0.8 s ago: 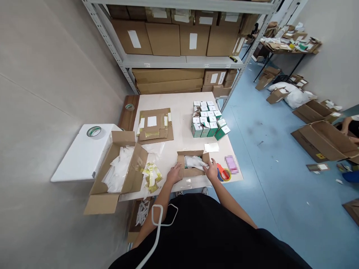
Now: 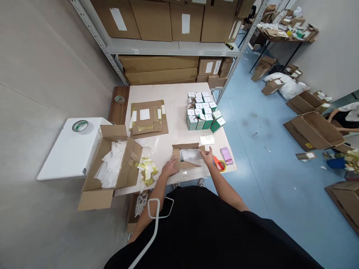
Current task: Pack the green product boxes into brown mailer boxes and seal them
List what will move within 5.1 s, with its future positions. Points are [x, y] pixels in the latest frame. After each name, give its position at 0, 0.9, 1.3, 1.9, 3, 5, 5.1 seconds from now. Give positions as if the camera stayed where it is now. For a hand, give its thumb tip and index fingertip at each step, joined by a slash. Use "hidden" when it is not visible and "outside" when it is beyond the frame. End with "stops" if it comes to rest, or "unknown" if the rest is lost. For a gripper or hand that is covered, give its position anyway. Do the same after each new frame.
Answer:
orange and blue tape dispenser: [219, 164] [219, 164] [219, 164] [219, 164] [219, 164] [214, 156] [208, 150]
left hand: [178, 171]/[178, 159] [193, 161]/[194, 157] [186, 158]/[188, 157] unknown
right hand: [200, 152]/[207, 147] [199, 155]/[199, 153] [198, 158]/[200, 152] [195, 163]/[195, 156] [196, 157]/[201, 151] [211, 161]/[213, 156] [205, 157]/[208, 151]

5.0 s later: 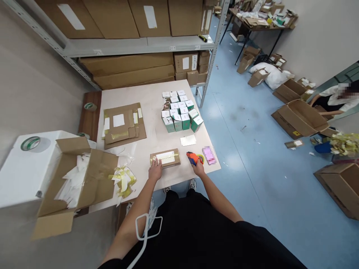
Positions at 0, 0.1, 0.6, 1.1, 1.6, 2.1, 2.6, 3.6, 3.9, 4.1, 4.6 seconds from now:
orange and blue tape dispenser: [194, 158] [186, 154] [168, 158] [164, 163] [164, 163] [163, 163] [164, 162] [160, 160] stops
left hand: [162, 166]/[161, 159] [162, 168]/[162, 160] [160, 170]/[162, 160] [164, 154]/[166, 153] [162, 155]/[162, 155] [152, 154]/[153, 155] [141, 159]/[144, 159] [153, 161]/[155, 163] [153, 163]/[154, 163] [151, 161]/[153, 162] [154, 161]/[156, 161]
right hand: [192, 164]/[195, 158] [184, 161]/[187, 153] [168, 163]/[168, 158] [168, 167]/[168, 161] [167, 165]/[169, 160] [167, 163]/[170, 161] [167, 163]/[172, 160] [165, 162]/[169, 159] [164, 162]/[169, 159] [163, 161]/[169, 159] [163, 161]/[171, 157]

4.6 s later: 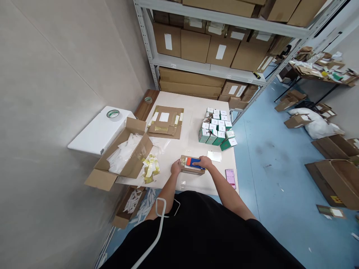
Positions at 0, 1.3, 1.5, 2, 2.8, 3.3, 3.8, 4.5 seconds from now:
small brown mailer box: [192, 165] [192, 165] [193, 165] [193, 165] [178, 161] [177, 162] [192, 164] [191, 164]
orange and blue tape dispenser: [194, 162] [218, 168] [218, 169] [216, 171] [188, 159] [181, 157] [196, 161] [210, 164]
left hand: [182, 160]/[183, 161] [180, 160]/[181, 158] [181, 159]/[181, 158] [185, 158]/[182, 158] [169, 153]/[170, 153] [173, 152]/[173, 152] [188, 156]/[187, 155] [187, 156]/[187, 155]
right hand: [192, 165]/[198, 163] [217, 169]/[223, 170] [216, 169]/[222, 169] [215, 171]/[221, 173] [186, 159]/[193, 162] [179, 157]/[186, 158] [194, 159]/[202, 161] [209, 162]/[216, 166]

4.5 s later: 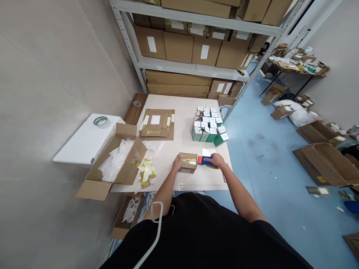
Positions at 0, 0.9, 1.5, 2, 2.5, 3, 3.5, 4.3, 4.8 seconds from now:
small brown mailer box: [187, 163] [181, 162] [175, 163] [184, 166] [189, 166] [190, 167] [190, 167] [190, 167] [183, 165]
orange and blue tape dispenser: [205, 161] [197, 163] [176, 160] [183, 164] [187, 164] [196, 165] [203, 166] [212, 169] [202, 166]
left hand: [183, 155]/[182, 155] [173, 155]/[171, 153] [168, 155]/[167, 152] [176, 159]/[176, 158] [180, 160]/[181, 160] [181, 161]/[181, 160] [181, 161]/[180, 160] [181, 161]/[180, 160] [173, 160]/[170, 160]
right hand: [204, 159]/[212, 162] [197, 161]/[203, 166] [175, 159]/[182, 162] [181, 162]/[188, 162] [186, 164]/[192, 163] [194, 165]/[201, 165] [203, 166]/[209, 167] [212, 169]/[218, 171] [202, 165]/[208, 168]

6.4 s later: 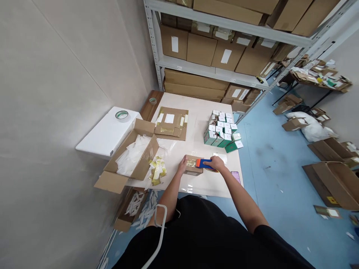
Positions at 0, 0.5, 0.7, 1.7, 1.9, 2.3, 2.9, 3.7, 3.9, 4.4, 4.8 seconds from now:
small brown mailer box: [193, 165] [193, 164] [193, 164] [191, 164] [191, 163] [195, 162] [201, 150] [196, 158] stops
orange and blue tape dispenser: [204, 164] [216, 166] [216, 168] [220, 177] stops
left hand: [188, 157]/[186, 155] [187, 157]/[186, 155] [187, 158]/[186, 155] [187, 156]/[186, 155] [186, 155]/[186, 154] [190, 153]/[191, 153] [199, 155]/[200, 151] [197, 168]/[197, 160] [196, 169]/[196, 161] [196, 169]/[195, 160] [209, 159]/[206, 158]
right hand: [205, 163]/[212, 165] [217, 166]/[224, 169] [215, 167]/[222, 170] [211, 168]/[211, 165] [197, 164]/[202, 159] [202, 160]/[205, 157] [209, 160]/[214, 154] [221, 159]/[225, 159] [221, 159]/[223, 158] [227, 159]/[226, 162] [226, 160]/[225, 162]

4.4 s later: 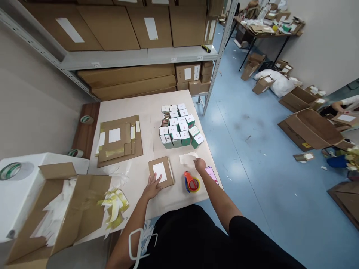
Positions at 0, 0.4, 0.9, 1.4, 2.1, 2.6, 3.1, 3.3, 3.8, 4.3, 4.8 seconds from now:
white shipping label: [188, 158] [187, 161] [184, 165] [175, 169] [162, 161] [171, 163] [165, 161] [165, 162] [171, 172] [175, 166] [165, 172]
left hand: [162, 187]/[161, 176] [170, 174]/[168, 171] [178, 165]/[177, 170] [170, 168]/[167, 173] [158, 165]/[158, 164] [170, 168]/[170, 168] [165, 167]/[164, 166] [164, 168]/[164, 167] [171, 171]/[166, 165] [165, 171]/[171, 169] [158, 174]/[162, 173]
right hand: [195, 160]/[195, 163] [190, 165]/[189, 168] [184, 172]/[182, 166] [183, 164]/[183, 165] [178, 163]/[177, 159] [179, 165]/[178, 165] [179, 169]/[178, 168] [179, 170]/[178, 169] [176, 172]/[176, 172] [175, 173]/[174, 171] [178, 172]/[179, 173]

